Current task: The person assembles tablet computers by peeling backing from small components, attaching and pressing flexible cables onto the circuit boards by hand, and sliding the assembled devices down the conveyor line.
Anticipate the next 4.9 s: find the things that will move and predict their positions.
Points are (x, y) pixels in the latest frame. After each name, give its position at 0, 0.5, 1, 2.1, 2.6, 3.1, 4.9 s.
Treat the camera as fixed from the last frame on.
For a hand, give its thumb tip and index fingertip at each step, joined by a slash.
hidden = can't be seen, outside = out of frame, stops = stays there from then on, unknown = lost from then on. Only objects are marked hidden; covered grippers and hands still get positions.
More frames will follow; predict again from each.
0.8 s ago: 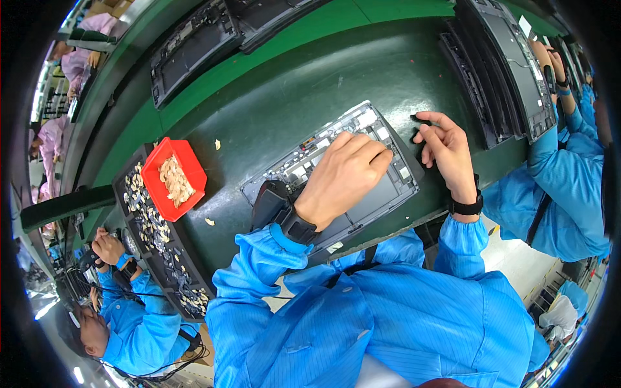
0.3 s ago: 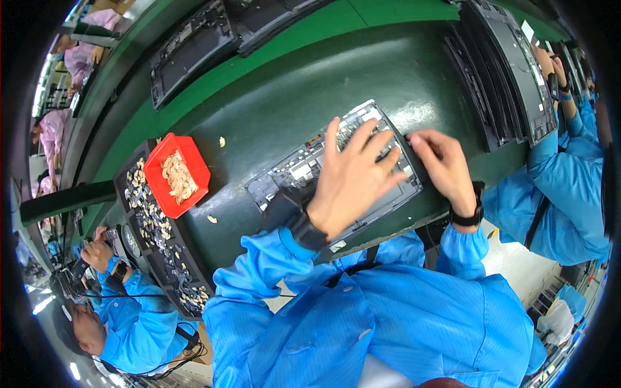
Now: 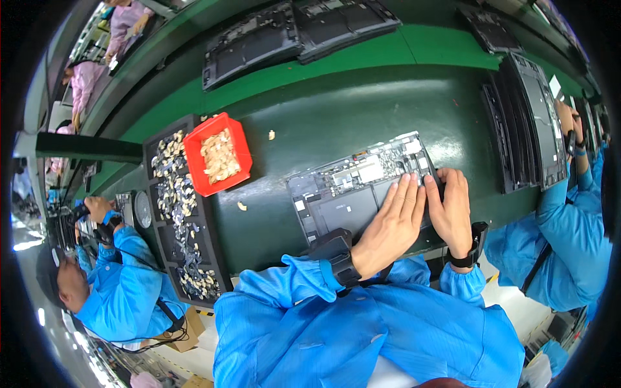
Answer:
open tablet chassis with circuit board: (364, 197) (409, 114) (457, 2) hidden hidden (358, 10) (358, 10)
open tablet chassis with loose wire: (344, 24) (344, 24) (344, 24) (332, 38) (328, 65) (332, 99) (346, 169)
left hand: (410, 226)/(417, 184) (401, 217)/(405, 172) (404, 229)/(410, 192) (416, 218)/(421, 190) (365, 155)/(337, 128) (373, 212)/(370, 179) (258, 187)/(254, 173)
right hand: (429, 179)/(439, 174) (479, 94)/(481, 72) outside (325, 20)/(342, 14) (346, 53)/(337, 50) (377, 102)/(371, 101) (326, 193)/(320, 178)

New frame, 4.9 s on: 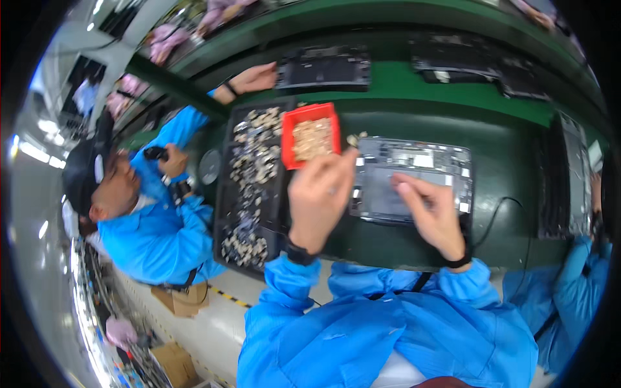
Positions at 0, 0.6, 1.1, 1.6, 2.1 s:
open tablet chassis with circuit board: (452, 54) (452, 54) (438, 53) (426, 55) (413, 48)
small flex cable with tan tab: (354, 144) (478, 170) (491, 163) (490, 160) (485, 160)
left hand: (346, 170)/(349, 155) (455, 182)/(459, 155) (436, 81)/(439, 62) (418, 73)/(426, 58) (419, 63)/(428, 50)
right hand: (400, 190)/(395, 179) (485, 173)/(474, 168) (497, 162)/(492, 159) (495, 158)/(490, 155) (490, 158)/(485, 157)

